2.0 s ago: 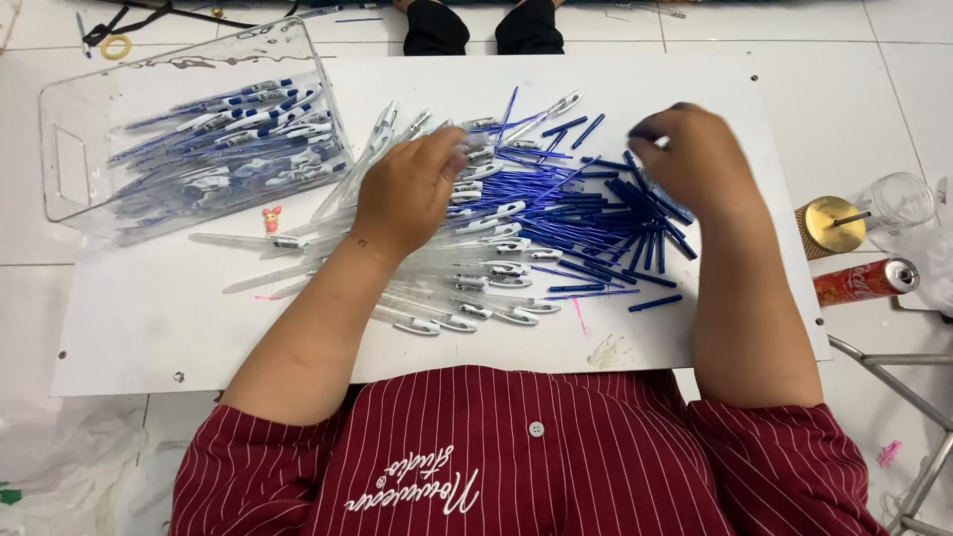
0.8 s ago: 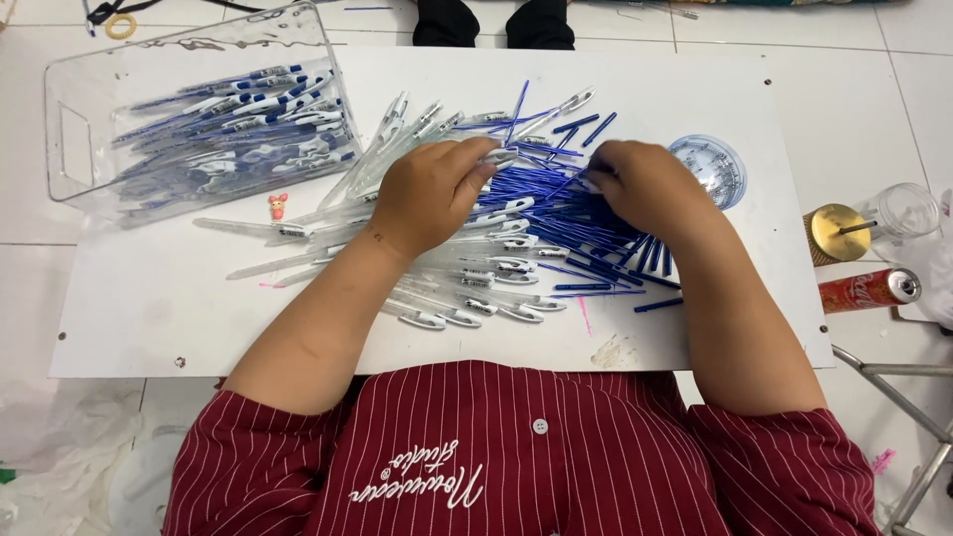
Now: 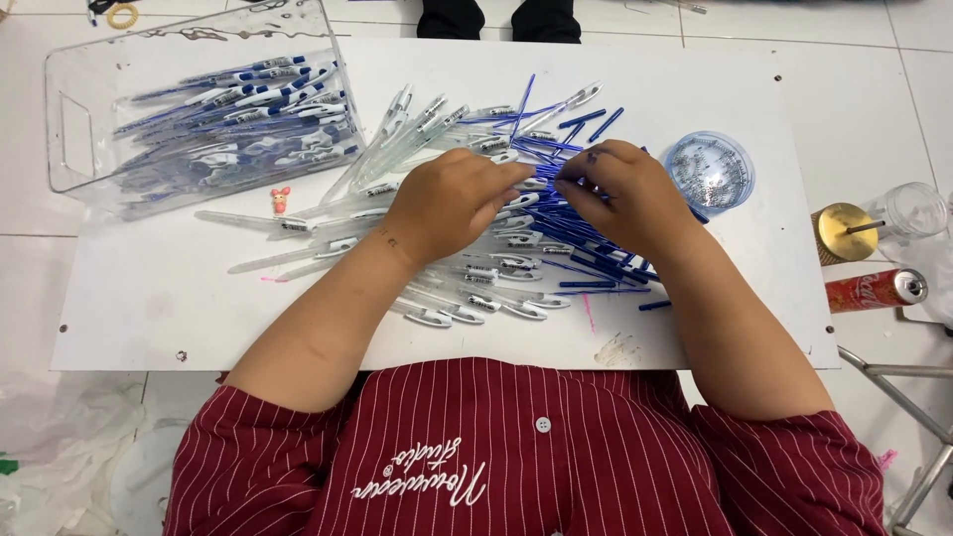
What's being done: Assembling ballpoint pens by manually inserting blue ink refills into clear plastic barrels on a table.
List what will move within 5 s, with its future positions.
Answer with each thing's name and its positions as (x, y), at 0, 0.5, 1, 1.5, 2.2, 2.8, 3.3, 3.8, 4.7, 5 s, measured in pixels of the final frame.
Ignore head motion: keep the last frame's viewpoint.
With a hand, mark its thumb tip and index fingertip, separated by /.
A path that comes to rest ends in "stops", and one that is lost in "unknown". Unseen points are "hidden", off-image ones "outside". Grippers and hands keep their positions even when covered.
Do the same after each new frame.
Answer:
clear pen barrel with white clip: (521, 185) (487, 132) (489, 133) (507, 157) (508, 161) (488, 132) (504, 154) (522, 167) (527, 177) (521, 169)
dark blue pen plunger: hidden hidden hidden hidden hidden hidden (568, 149) (559, 165) (561, 175) (562, 166)
left hand: (512, 191)/(528, 169) (480, 148)/(487, 126) (485, 145)/(493, 127) (502, 167)/(512, 146) (503, 171)/(517, 150) (483, 144)/(491, 123) (492, 166)/(500, 147) (506, 174)/(517, 160) (513, 188)/(522, 165) (509, 180)/(518, 159)
right hand: (567, 183)/(563, 168) (589, 173)/(577, 153) (588, 149)/(591, 136) (626, 139)/(654, 119) (610, 141)/(628, 129) (621, 176)/(610, 160) (590, 158)/(586, 146) (577, 162)/(571, 151) (559, 178)/(563, 154) (574, 166)/(570, 153)

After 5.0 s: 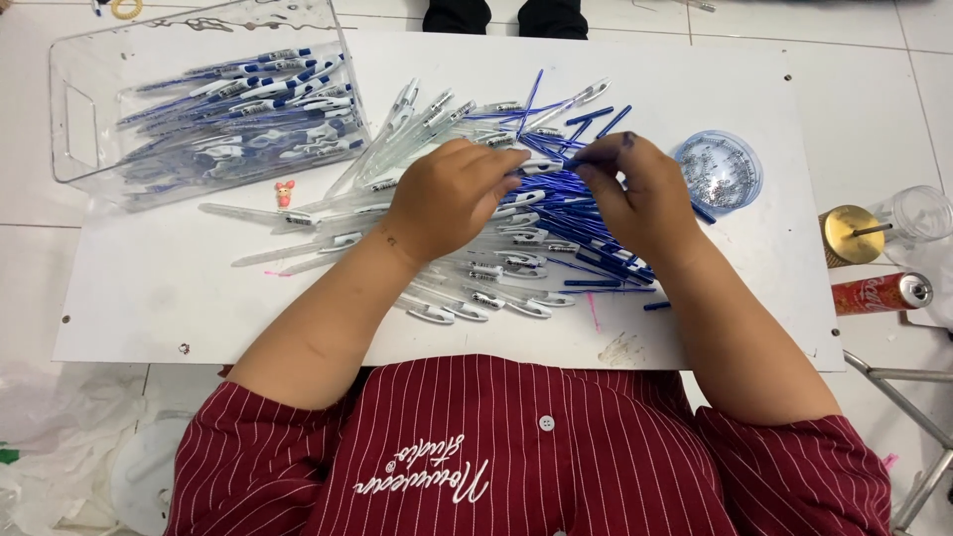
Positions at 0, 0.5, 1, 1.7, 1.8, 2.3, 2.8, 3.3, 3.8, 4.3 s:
clear pen barrel with white clip: (529, 167) (533, 179) (299, 36) hidden hidden hidden hidden hidden hidden hidden
clear pen barrel with white clip: hidden hidden hidden hidden hidden hidden hidden (472, 125) (483, 128) (491, 134)
dark blue pen plunger: (569, 165) (566, 180) (338, 15) hidden hidden hidden hidden hidden hidden hidden
left hand: (516, 178)/(526, 157) (519, 189)/(526, 170) (283, 69)/(285, 21) (393, 151)/(403, 134) (392, 154)/(406, 143) (419, 152)/(423, 146) (430, 144)/(434, 139) (446, 145)/(462, 126) (449, 151)/(472, 128) (459, 146)/(476, 134)
right hand: (581, 165)/(577, 152) (571, 171)/(565, 171) (703, 91)/(678, 69) (713, 132)/(712, 125) (709, 144)/(708, 135) (701, 161)/(699, 148) (653, 171)/(662, 154) (652, 158)/(656, 151) (655, 177)/(659, 159) (643, 176)/(647, 159)

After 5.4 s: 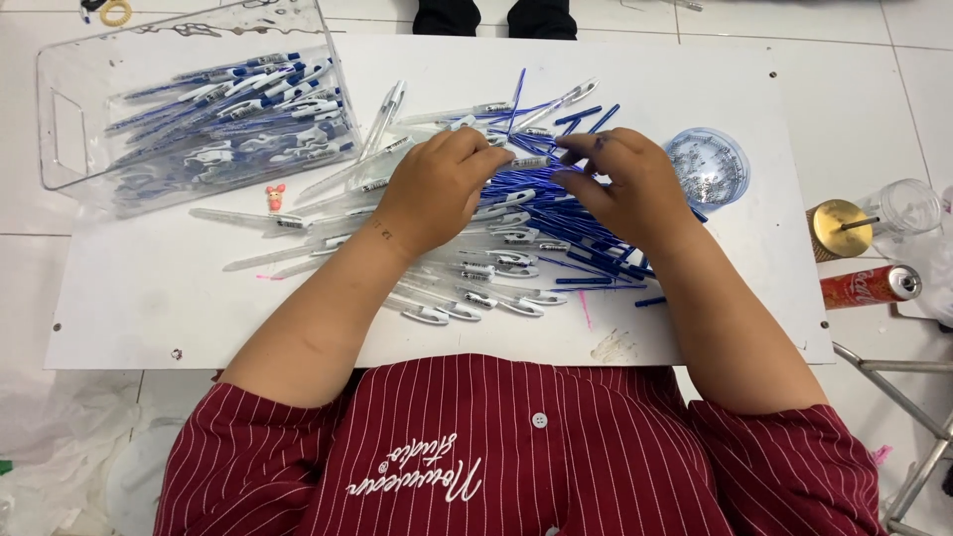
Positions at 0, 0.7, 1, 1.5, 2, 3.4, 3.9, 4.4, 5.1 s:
clear pen barrel with white clip: (518, 164) (512, 155) (501, 140) (488, 121) (497, 131) (509, 143) (496, 136) (512, 151) (522, 171)
thin blue ink refill: hidden hidden (566, 144) (600, 105) (591, 114) hidden hidden hidden hidden
dark blue pen plunger: hidden hidden hidden hidden hidden hidden hidden (560, 146) (554, 171)
left hand: (479, 165)/(506, 157) (477, 161)/(499, 153) (465, 148)/(490, 138) (451, 143)/(475, 122) (452, 150)/(483, 130) (465, 160)/(499, 137) (466, 151)/(486, 133) (493, 161)/(498, 149) (506, 177)/(509, 166)
right hand: (564, 171)/(561, 141) (588, 181)/(584, 163) (600, 145)/(596, 133) (677, 96)/(666, 95) (663, 102)/(652, 101) (599, 140)/(599, 91) (625, 164)/(620, 144) (588, 141)/(580, 134) (566, 167)/(557, 161)

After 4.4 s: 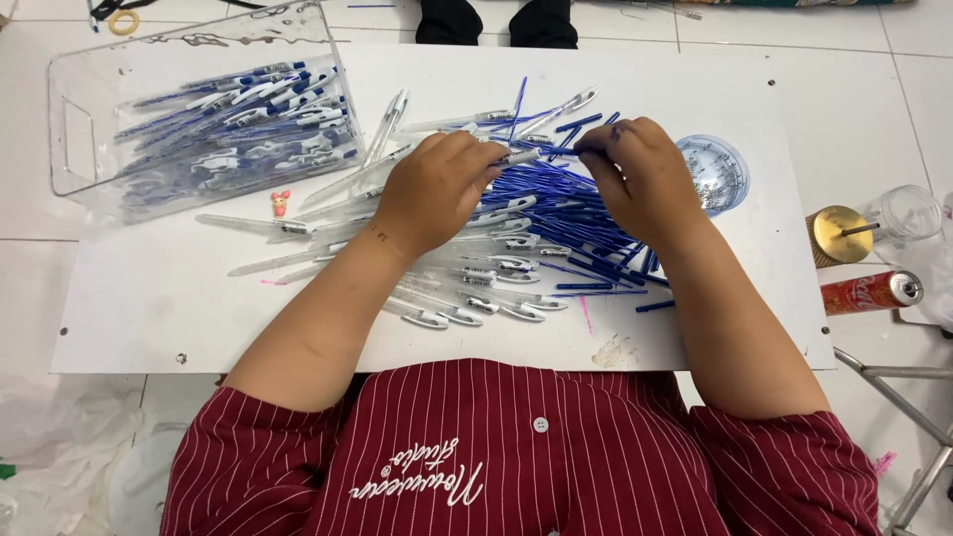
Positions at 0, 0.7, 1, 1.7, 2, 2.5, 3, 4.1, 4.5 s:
clear pen barrel with white clip: (512, 156) (522, 176) (527, 186) (517, 167) (519, 174) (527, 186) (496, 136) hidden hidden
dark blue pen plunger: (560, 150) (554, 176) (557, 173) (566, 164) (563, 176) hidden hidden hidden hidden
left hand: (493, 167)/(498, 154) (506, 182)/(508, 171) (509, 192)/(511, 182) (499, 176)/(508, 160) (500, 180)/(509, 167) (501, 185)/(509, 185) (466, 139)/(470, 141) (425, 158)/(422, 150) (423, 147)/(423, 142)
right hand: (587, 146)/(579, 139) (565, 172)/(557, 166) (556, 188)/(549, 167) (574, 164)/(570, 155) (567, 171)/(564, 176) (566, 173)/(571, 210) (582, 151)/(578, 162) (656, 160)/(660, 147) (663, 141)/(669, 138)

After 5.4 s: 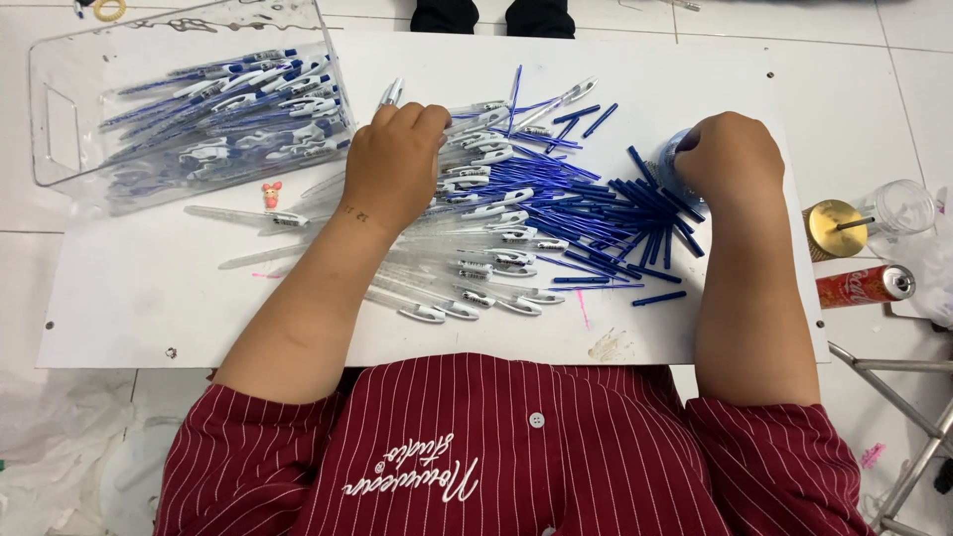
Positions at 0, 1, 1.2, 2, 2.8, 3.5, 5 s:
clear pen barrel with white clip: (459, 127) (469, 137) (473, 135) (510, 150) (504, 137) (495, 119) (483, 107)
left hand: (433, 136)/(442, 124) (447, 139)/(451, 128) (450, 142)/(456, 130) (477, 145)/(493, 138) (468, 142)/(484, 133) (461, 139)/(476, 124) (466, 130)/(463, 119)
right hand: (696, 163)/(690, 150) (654, 171)/(655, 153) (642, 163)/(644, 146) (582, 150)/(580, 136) (592, 155)/(583, 134) (618, 117)/(614, 112) (628, 162)/(634, 153)

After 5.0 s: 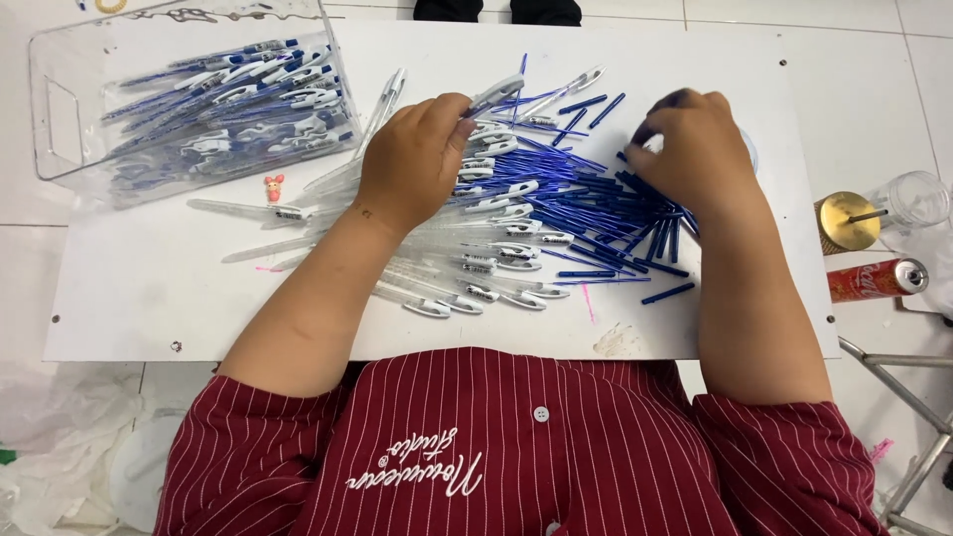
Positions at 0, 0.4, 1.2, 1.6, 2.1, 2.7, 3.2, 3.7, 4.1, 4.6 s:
clear pen barrel with white clip: (485, 98) (496, 107) (516, 137) (522, 160) (521, 151) (527, 154) (531, 159) (387, 30) hidden hidden
dark blue pen plunger: hidden (614, 116) (572, 138) (565, 159) (568, 152) hidden hidden (420, 12) hidden hidden
left hand: (468, 121)/(466, 111) (479, 131)/(482, 109) (493, 144)/(505, 132) (501, 165)/(508, 152) (498, 155)/(506, 145) (505, 162)/(510, 151) (507, 167)/(513, 155) (348, 68)/(374, 32) (374, 80)/(376, 47) (373, 165)/(383, 153)
right hand: (636, 153)/(641, 143) (617, 131)/(614, 123) (590, 135)/(580, 130) (570, 156)/(566, 145) (577, 146)/(568, 121) (580, 142)/(567, 160) (589, 142)/(576, 177) (637, 99)/(620, 84) (636, 99)/(640, 85) (711, 127)/(719, 125)

